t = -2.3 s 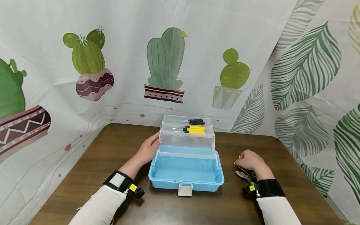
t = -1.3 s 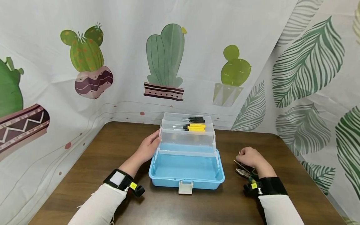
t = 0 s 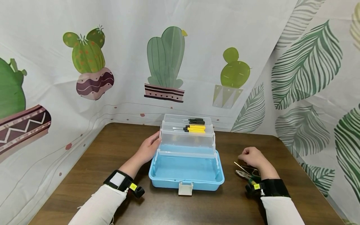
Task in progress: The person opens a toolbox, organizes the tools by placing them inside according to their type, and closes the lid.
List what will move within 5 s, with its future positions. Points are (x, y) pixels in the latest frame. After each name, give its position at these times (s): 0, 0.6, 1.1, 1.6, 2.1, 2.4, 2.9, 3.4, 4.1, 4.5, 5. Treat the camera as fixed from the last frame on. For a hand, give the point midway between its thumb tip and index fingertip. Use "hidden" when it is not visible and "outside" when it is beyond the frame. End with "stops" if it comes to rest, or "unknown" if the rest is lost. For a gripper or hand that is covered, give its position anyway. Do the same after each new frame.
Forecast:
small brass hex key: hidden hidden hidden (242, 149) (241, 147) (241, 147) (239, 145) (236, 141) (226, 141) (219, 145) (216, 151)
right hand: (238, 158) (239, 157) (240, 154) (238, 151) (238, 148) (237, 148) (236, 146) (233, 144) (224, 145) (218, 150) (216, 155)

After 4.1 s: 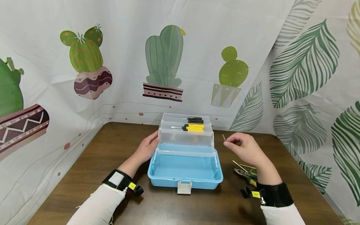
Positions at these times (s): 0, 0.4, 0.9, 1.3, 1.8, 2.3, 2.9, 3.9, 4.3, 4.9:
small brass hex key: (225, 139) (218, 144) (215, 150) (208, 152) (197, 145) (189, 138) (183, 144) hidden hidden hidden
right hand: (222, 144) (217, 148) (215, 154) (208, 156) (196, 149) (188, 141) (182, 146) (178, 143) stops

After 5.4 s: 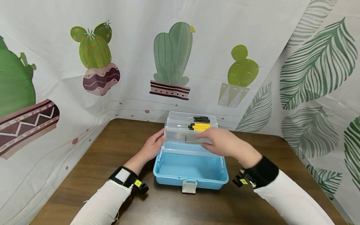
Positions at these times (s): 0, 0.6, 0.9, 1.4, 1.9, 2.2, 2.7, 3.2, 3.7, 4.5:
medium brass hex key: hidden (256, 167) (256, 167) (256, 167) (256, 167) (256, 167) (255, 167) (256, 165) (254, 164) (255, 153)
right hand: (196, 142) (236, 143) (245, 153) (255, 163) (256, 167) (257, 168) (258, 169) (259, 169) (257, 167) (254, 159)

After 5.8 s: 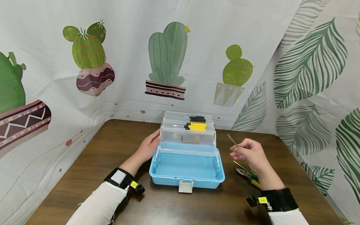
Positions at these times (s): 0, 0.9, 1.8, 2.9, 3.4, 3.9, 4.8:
medium brass hex key: (234, 142) (229, 142) (217, 147) (210, 149) (210, 147) (204, 139) (190, 144)
right hand: (232, 149) (226, 148) (216, 151) (210, 155) (208, 153) (202, 144) (189, 147)

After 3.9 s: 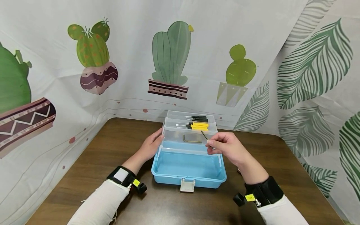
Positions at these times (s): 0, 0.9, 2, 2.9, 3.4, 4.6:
medium brass hex key: (206, 139) (192, 144) stops
right hand: (205, 144) (192, 146) (188, 141) (189, 139) (188, 139) (231, 150)

